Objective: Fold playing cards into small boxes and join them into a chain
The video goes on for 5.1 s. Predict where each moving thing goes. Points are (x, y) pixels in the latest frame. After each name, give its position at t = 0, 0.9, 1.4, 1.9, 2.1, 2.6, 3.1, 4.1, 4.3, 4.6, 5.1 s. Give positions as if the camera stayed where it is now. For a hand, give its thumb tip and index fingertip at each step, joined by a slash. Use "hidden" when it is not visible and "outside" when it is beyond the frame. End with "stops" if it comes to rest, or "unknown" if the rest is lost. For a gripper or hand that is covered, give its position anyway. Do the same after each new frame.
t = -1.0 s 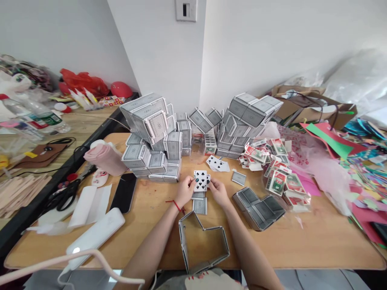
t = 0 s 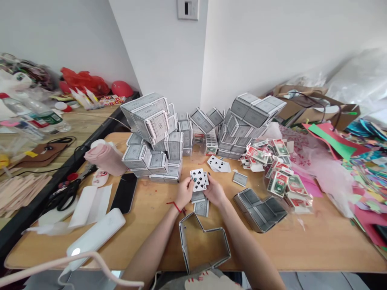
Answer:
pair of spade playing cards with grey backs: (199, 180) (198, 180) (199, 182) (198, 184) (199, 184) (199, 186) (200, 189) (199, 191) (198, 190) (199, 186) (197, 182)
left hand: (194, 181)/(193, 187) (195, 181)/(194, 188) (196, 181)/(195, 186) (193, 180)/(193, 176) (193, 181)/(193, 177) (194, 181)/(195, 178) (195, 182)/(198, 182) (200, 181)/(199, 185) (201, 181)/(198, 187) (197, 181)/(197, 180) (195, 180)/(194, 183)

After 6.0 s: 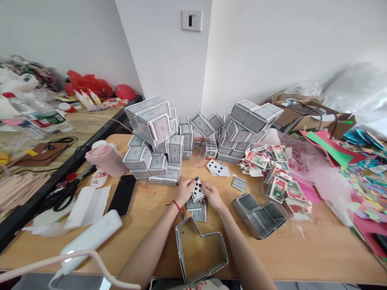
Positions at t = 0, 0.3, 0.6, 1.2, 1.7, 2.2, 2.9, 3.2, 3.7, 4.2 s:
left hand: (197, 180)/(200, 184) (194, 182)/(196, 185) (192, 181)/(194, 184) (192, 181)/(193, 185) (192, 181)/(190, 186) (194, 181)/(194, 184) (193, 183)/(195, 183) (191, 185)/(193, 184) stops
right hand: (200, 186)/(198, 190) (202, 184)/(201, 182) (201, 185)/(200, 185) (200, 187)/(202, 190) (200, 186)/(202, 188) (202, 186)/(203, 185) stops

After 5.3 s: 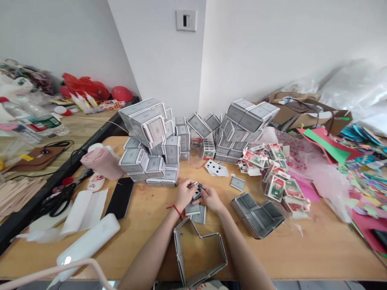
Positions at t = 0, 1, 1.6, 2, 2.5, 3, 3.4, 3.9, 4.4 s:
pair of spade playing cards with grey backs: (197, 192) (197, 181) (196, 181) (198, 180) (199, 181) (200, 177) (203, 178) (199, 180) (199, 184)
left hand: (198, 186)/(197, 186) (192, 180)/(195, 184) (191, 178)/(192, 184) (195, 179)/(194, 174) (193, 179)/(197, 173) (193, 181)/(196, 178) (198, 184)/(200, 178) (193, 180)/(196, 174) (194, 181)/(198, 177)
right hand: (198, 189)/(194, 188) (201, 180)/(197, 180) (199, 182)/(199, 186) (200, 179)/(198, 177) (203, 179)/(196, 180) (207, 177)/(204, 176) (207, 177)/(207, 171) (204, 179)/(200, 180) (202, 181)/(199, 180)

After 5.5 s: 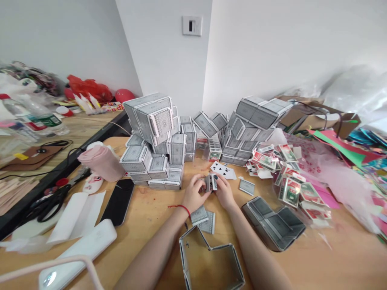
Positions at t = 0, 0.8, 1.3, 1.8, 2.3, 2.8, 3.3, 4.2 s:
left hand: (209, 192)/(206, 190) (206, 193)/(205, 194) (205, 194)/(205, 196) (208, 195)/(207, 196) (207, 184)/(209, 192) (206, 188)/(202, 182) (207, 192)/(205, 176) (204, 190)/(203, 176)
right hand: (216, 178)/(212, 175) (211, 181)/(209, 176) (210, 183)/(207, 178) (209, 184)/(210, 178) (209, 189)/(214, 170) (209, 185)/(210, 174) (212, 187)/(209, 173) (211, 181)/(211, 189)

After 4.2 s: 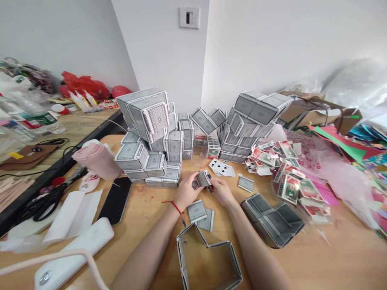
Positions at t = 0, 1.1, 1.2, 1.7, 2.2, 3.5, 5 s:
pair of spade playing cards with grey backs: (203, 180) (202, 180) (201, 179) (203, 180) (202, 185) (203, 190) (203, 190)
pair of spade playing cards with grey backs: (218, 167) (218, 167) (218, 167) (218, 167) (218, 167) (216, 168) (202, 172)
left hand: (202, 188)/(201, 173) (200, 186)/(201, 173) (200, 186)/(201, 173) (202, 187)/(203, 173) (201, 184)/(206, 179) (200, 180)/(203, 179) (197, 178)/(197, 174)
right hand: (209, 179)/(209, 187) (205, 184)/(203, 173) (205, 184)/(203, 174) (207, 183)/(208, 185) (220, 177)/(218, 171) (224, 176)/(220, 176) (206, 186)/(202, 177)

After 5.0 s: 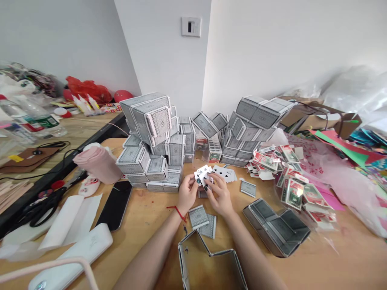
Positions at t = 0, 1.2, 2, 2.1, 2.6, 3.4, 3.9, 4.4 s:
pair of spade playing cards with grey backs: (204, 176) (207, 181) (207, 183) stops
left hand: (199, 182)/(198, 178) (200, 182)/(199, 182) (200, 183)/(200, 182) (200, 183)/(200, 182) (200, 183)/(201, 182) (201, 183)/(201, 182) (199, 182)/(201, 184) (203, 187)/(206, 184)
right hand: (208, 190)/(204, 181) (215, 182)/(214, 183) (214, 183)/(211, 183) (214, 183)/(211, 183) (214, 183)/(212, 185) (214, 184)/(213, 185) (215, 184)/(215, 187) (214, 186)/(214, 188)

